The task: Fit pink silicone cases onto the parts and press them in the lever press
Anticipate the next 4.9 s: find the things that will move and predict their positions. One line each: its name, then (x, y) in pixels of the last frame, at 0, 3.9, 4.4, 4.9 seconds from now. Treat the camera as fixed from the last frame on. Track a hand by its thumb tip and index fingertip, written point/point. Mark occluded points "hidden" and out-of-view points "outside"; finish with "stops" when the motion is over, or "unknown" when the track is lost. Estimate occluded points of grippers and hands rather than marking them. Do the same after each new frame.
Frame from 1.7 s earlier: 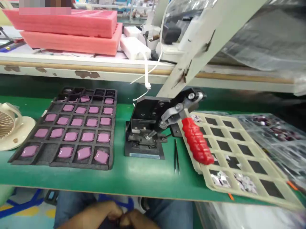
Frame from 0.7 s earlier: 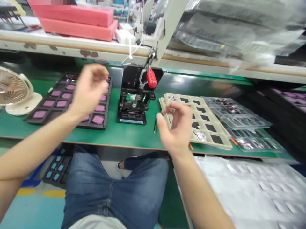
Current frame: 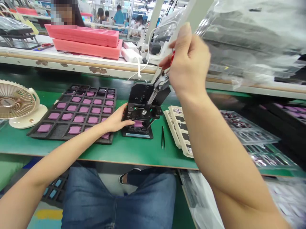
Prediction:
red press lever handle: (173, 59) hidden hidden (169, 49)
part in pink case: (138, 124) (102, 95) stops
left hand: (133, 120)/(131, 105) (100, 98)/(104, 95) (92, 92)/(96, 91) (90, 91)/(88, 91)

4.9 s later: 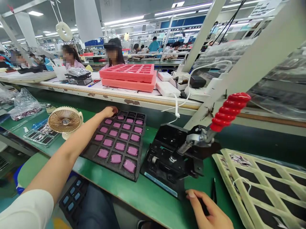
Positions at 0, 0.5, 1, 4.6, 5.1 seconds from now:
black tweezers: (214, 190) (214, 191) (218, 195) (117, 171) (124, 168)
left hand: (120, 115)/(118, 114) (117, 109)/(116, 108) (142, 188)/(145, 175) unknown
right hand: (188, 193)/(187, 193) (205, 195)/(203, 193) (205, 197)/(219, 204) (113, 168)/(120, 151) (129, 163)/(128, 151)

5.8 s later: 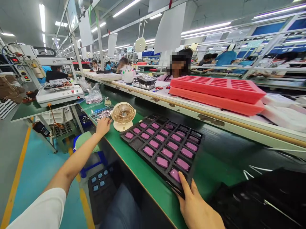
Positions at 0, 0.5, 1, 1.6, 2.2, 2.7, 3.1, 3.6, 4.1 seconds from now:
black tweezers: (176, 192) (175, 191) (175, 193) (176, 192) (178, 210) outside outside outside outside
left hand: (112, 122)/(109, 122) (117, 134)/(124, 130) (117, 135)/(123, 128) (118, 136)/(125, 131) (113, 144)/(120, 142) (140, 171)/(136, 169) outside outside outside
right hand: (182, 189)/(180, 173) (180, 190)/(181, 174) (182, 191)/(181, 175) (181, 190)/(185, 177) (188, 213)/(187, 191) outside outside outside outside

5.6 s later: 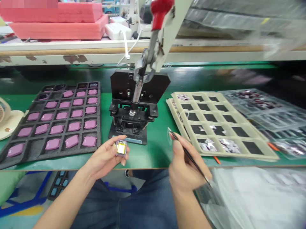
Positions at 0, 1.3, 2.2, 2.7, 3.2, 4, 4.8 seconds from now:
watch body with yellow-taped battery: (121, 148) (122, 146) (125, 151) (123, 149) (124, 154) (124, 156) (120, 157)
black tweezers: (190, 158) (147, 128) (159, 130) stops
white square liner ring: (170, 135) (149, 132) (154, 137) stops
tiny button piece: hidden hidden (204, 129) (172, 142) (127, 160) (124, 158) hidden
left hand: (118, 146)/(126, 138) (122, 146)/(122, 133) (122, 147)/(126, 140) (119, 144)/(124, 139) (124, 151)/(124, 145) (125, 154)/(125, 149) (119, 159)/(118, 145)
right hand: (167, 143)/(171, 136) (153, 130)/(153, 124) (206, 128)/(206, 129) unknown

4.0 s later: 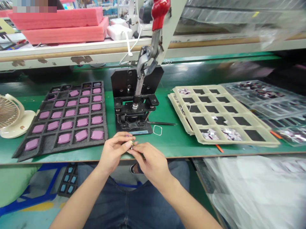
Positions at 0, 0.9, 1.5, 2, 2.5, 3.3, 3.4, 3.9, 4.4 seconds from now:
watch body with yellow-taped battery: (131, 146) (127, 148) (146, 174) (166, 202) (140, 189) (133, 183) (131, 183) (132, 189) (132, 189)
pink case cover: hidden hidden outside (285, 228) (147, 181) (142, 180) (138, 186) (136, 190) (134, 189)
left hand: (132, 143)/(131, 140) (126, 150)/(124, 138) unknown
right hand: (131, 151)/(133, 151) (124, 158)/(132, 142) outside (282, 224)/(270, 212) (152, 192)/(147, 182) (143, 191)/(144, 182) (141, 196)/(141, 189) (141, 200)/(138, 194) (143, 198)/(135, 192)

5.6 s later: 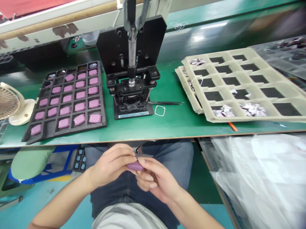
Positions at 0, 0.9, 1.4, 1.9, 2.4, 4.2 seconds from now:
red press lever handle: hidden hidden hidden hidden (134, 56) (157, 58)
watch body with yellow-taped battery: (135, 165) (134, 99) (135, 100) (131, 100) hidden hidden
pink case cover: (135, 167) (134, 99) (135, 100) (131, 100) hidden hidden
black tweezers: (165, 103) (165, 103) (165, 103) (165, 103) hidden (183, 107)
left hand: (130, 165)/(139, 158) (127, 106)/(136, 101) (131, 103)/(134, 101) (127, 112)/(134, 100) (124, 121)/(128, 110) unknown
right hand: (138, 158)/(136, 170) (152, 130)/(152, 139) unknown

